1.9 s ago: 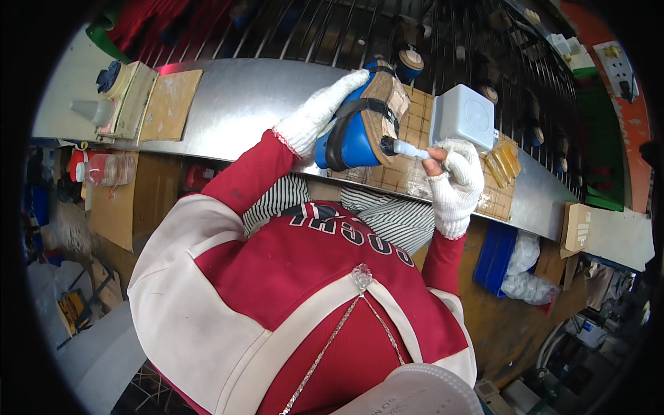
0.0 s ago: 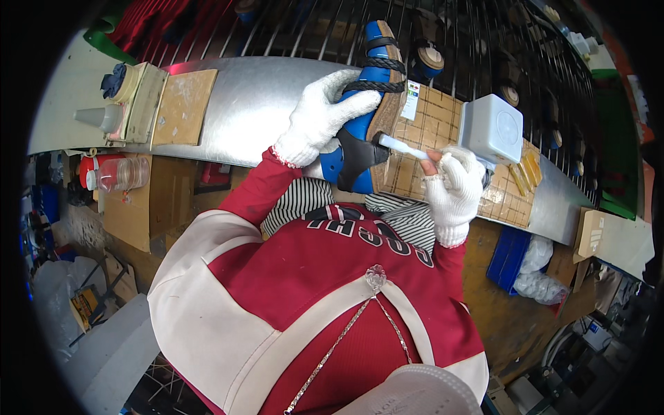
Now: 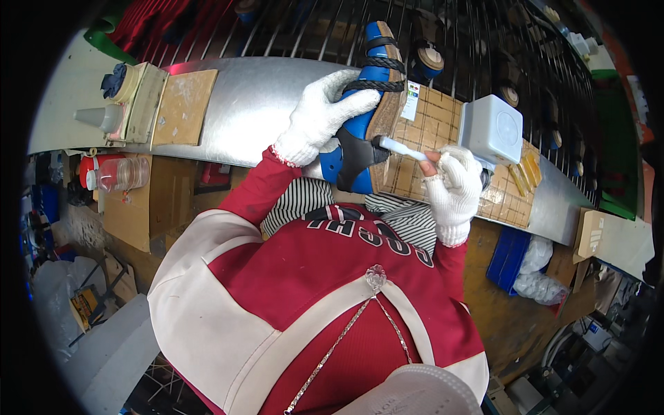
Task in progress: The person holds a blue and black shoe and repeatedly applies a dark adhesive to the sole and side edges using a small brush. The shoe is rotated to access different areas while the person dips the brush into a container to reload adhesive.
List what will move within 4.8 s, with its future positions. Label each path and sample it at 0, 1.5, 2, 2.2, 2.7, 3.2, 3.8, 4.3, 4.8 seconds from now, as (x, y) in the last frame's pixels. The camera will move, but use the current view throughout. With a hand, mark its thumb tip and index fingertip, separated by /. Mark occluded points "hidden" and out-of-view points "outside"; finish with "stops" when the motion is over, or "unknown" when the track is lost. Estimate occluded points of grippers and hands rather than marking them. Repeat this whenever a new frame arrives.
small white-handled brush: (402, 148) (424, 36) (467, 42) (485, 49) (507, 79) (515, 112) (508, 199) (486, 183) (484, 177)
black-strapped sandal on blue last: (368, 110) outside outside outside outside stops
black-strapped sandal on blue last: (427, 54) (419, 24) (424, 47) (431, 51) (443, 57) (422, 69) (372, 123) (386, 134) (354, 122)
left hand: (373, 97)/(370, 78) (316, 28)/(328, 30) (343, 11)/(329, 21) (360, 11)/(341, 8) (303, 14)/(318, 16) (400, 96)/(430, 95) (370, 156)/(411, 110) (398, 167)/(367, 61) (378, 154)/(345, 95)
right hand: (420, 165)/(428, 158) (406, 46)/(431, 50) (444, 43)/(445, 50) (460, 57)/(457, 58) (475, 85)/(474, 71) (486, 93)/(488, 78) (505, 209)/(509, 197) (490, 207)/(493, 207) (492, 199)/(494, 200)

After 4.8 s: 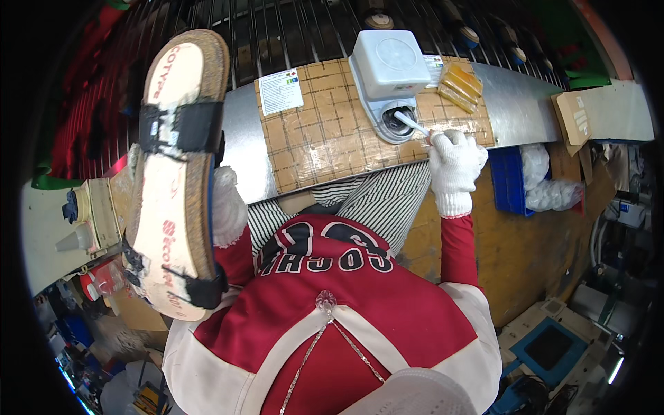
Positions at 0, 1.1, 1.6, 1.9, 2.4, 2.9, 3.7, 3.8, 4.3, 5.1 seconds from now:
small white-handled brush: (412, 123) (320, 117) (297, 88) (294, 102) (307, 108) (296, 89) (295, 114) (297, 119) (301, 99) (298, 121)
black-strapped sandal on blue last: (178, 176) (268, 145) (259, 146) (254, 145) (247, 132) (255, 132) (231, 120) (232, 118) (230, 107) (221, 111)
left hand: (236, 177)/(173, 155) (270, 141)/(245, 125) (263, 152)/(243, 139) (261, 148)/(236, 132) (249, 127)/(227, 113) (255, 127)/(241, 112) (230, 114)/(215, 98) (231, 111)/(215, 96) (236, 100)/(205, 89) (227, 106)/(199, 91)
right hand: (432, 142)/(434, 141) (337, 141)/(339, 125) (326, 105)/(329, 89) (322, 111)/(323, 94) (331, 123)/(331, 107) (335, 105)/(336, 88) (323, 125)/(325, 110) (325, 130)/(327, 114) (321, 121)/(321, 118) (319, 138)/(323, 126)

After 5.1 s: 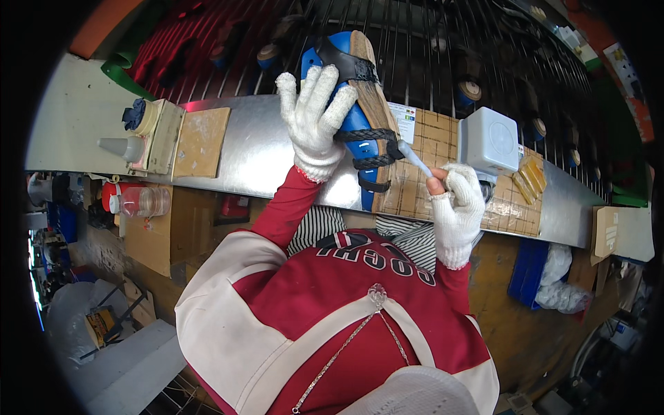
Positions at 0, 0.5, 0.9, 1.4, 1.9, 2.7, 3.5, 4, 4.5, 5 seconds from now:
small white-handled brush: (415, 159) (414, 158) (411, 175) (419, 168) (418, 152) (424, 168) (433, 149) (434, 121) (429, 152) (427, 171)
black-strapped sandal on blue last: (358, 116) (361, 120) (362, 120) (370, 120) (366, 118) (377, 117) (391, 118) (406, 127) (400, 171) (378, 167)
left hand: (358, 113)/(357, 90) (357, 117)/(359, 98) (363, 115)/(355, 90) (361, 113)/(358, 84) (359, 111)/(360, 81) (360, 111)/(361, 78) (383, 120)/(373, 82) (401, 179)/(408, 133) (386, 222)/(412, 182) (365, 212)/(391, 164)
right hand: (427, 181)/(432, 172) (430, 181)/(437, 174) (420, 191)/(421, 184) (425, 193)/(424, 187) (428, 177)/(434, 169) (433, 190)/(432, 184) (436, 170)/(441, 160) (441, 143)/(446, 133) (441, 168)/(445, 154) (442, 186)/(445, 175)

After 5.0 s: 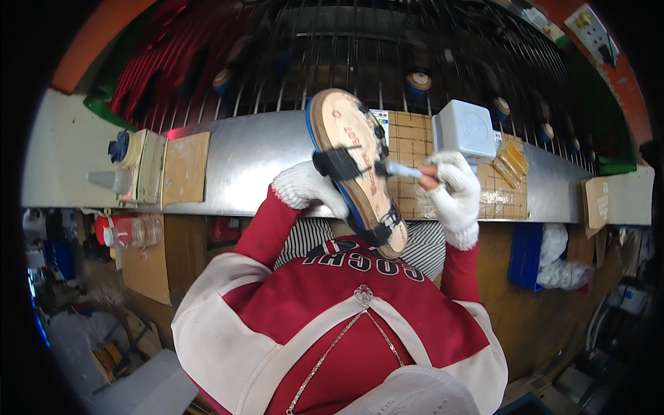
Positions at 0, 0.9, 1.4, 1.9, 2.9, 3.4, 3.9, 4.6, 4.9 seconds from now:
small white-handled brush: (404, 170) (469, 190) (430, 165) (385, 137) (391, 141) (387, 149) (387, 171) (402, 129) (386, 190)
black-strapped sandal on blue last: (356, 173) (313, 163) (362, 170) (353, 179) (357, 171) (351, 167) (350, 155) (357, 158) (333, 152)
left hand: (348, 218)/(368, 168) (272, 146)/(315, 141) (338, 155)/(359, 149) (342, 180)/(345, 154) (336, 146)/(357, 144) (334, 148)/(351, 140) (329, 130)/(348, 126) (336, 130)/(358, 127) (308, 127)/(328, 125)
right hand: (420, 183)/(421, 172) (482, 211)/(484, 207) (438, 187)/(443, 177) (402, 161)/(407, 149) (409, 162)/(414, 153) (404, 167)/(409, 154) (404, 187)/(408, 174) (415, 150)/(420, 143) (401, 202)/(401, 191)

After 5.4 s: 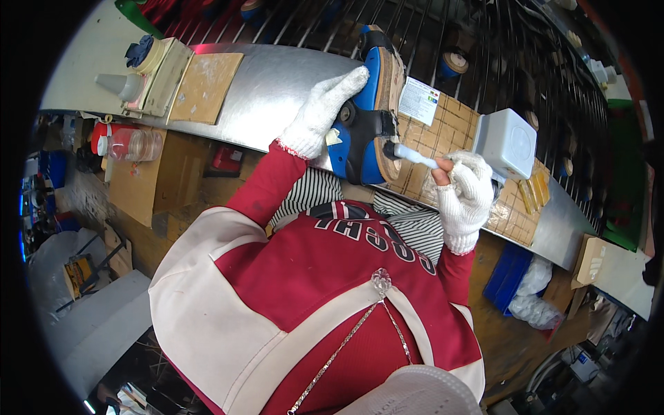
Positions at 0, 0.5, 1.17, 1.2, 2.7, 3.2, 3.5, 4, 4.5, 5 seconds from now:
small white-handled brush: (414, 156) (395, 141) (433, 98) (442, 93) hidden hidden hidden (463, 40) (481, 42) (509, 46)
black-strapped sandal on blue last: (371, 109) (360, 121) (357, 131) (357, 132) (328, 4) stops
black-strapped sandal on blue last: (454, 57) (454, 57) (454, 57) (454, 57) (454, 57) (449, 49) (447, 46) (444, 42) (448, 30) (411, 47)
left hand: (359, 73)/(372, 80) (382, 116)/(401, 92) (353, 100)/(385, 105) (353, 98)/(385, 104) (321, 6)/(354, 17) outside outside (382, 97)/(411, 110) (385, 88)/(412, 96) (389, 74)/(402, 69)
right hand: (431, 172)/(438, 159) (417, 149)/(421, 135) (437, 136)/(446, 132) (445, 130)/(455, 127) (435, 105)/(422, 103) (452, 112)/(436, 110) (462, 105)/(450, 103) (446, 46)/(464, 55) (444, 42)/(462, 39) (502, 75)/(498, 69)

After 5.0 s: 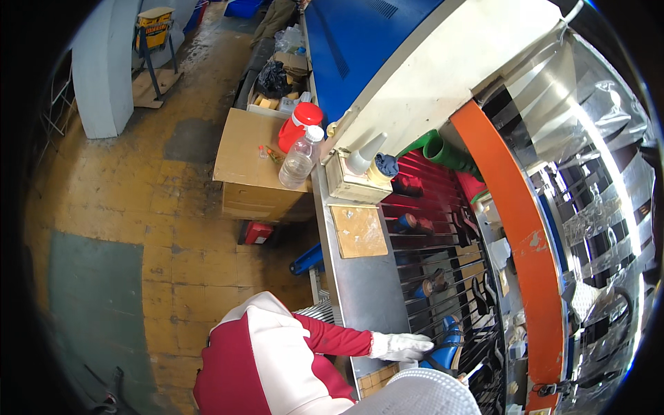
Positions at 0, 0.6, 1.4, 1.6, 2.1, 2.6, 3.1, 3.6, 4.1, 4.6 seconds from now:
small white-handled brush: (474, 370) outside outside outside outside (421, 395) (431, 389) (424, 398) (413, 399) (436, 390)
black-strapped sandal on blue last: (446, 345) (413, 366) (407, 357) (408, 359) (400, 386) (407, 385) (408, 380) (419, 382) (425, 377) (426, 378)
left hand: (427, 347)/(430, 348) (383, 383)/(395, 387) (400, 379)/(431, 362) (402, 377)/(430, 361) (411, 374)/(428, 358) (406, 378)/(425, 370) (404, 375)/(425, 372) (415, 378)/(437, 377) (424, 375)/(445, 365) (426, 381)/(447, 359)
right hand: (458, 381)/(457, 377) outside outside outside outside (411, 409)/(418, 408) (426, 403)/(437, 402) (428, 408)/(436, 406) (407, 412)/(411, 409) (429, 406)/(438, 405)

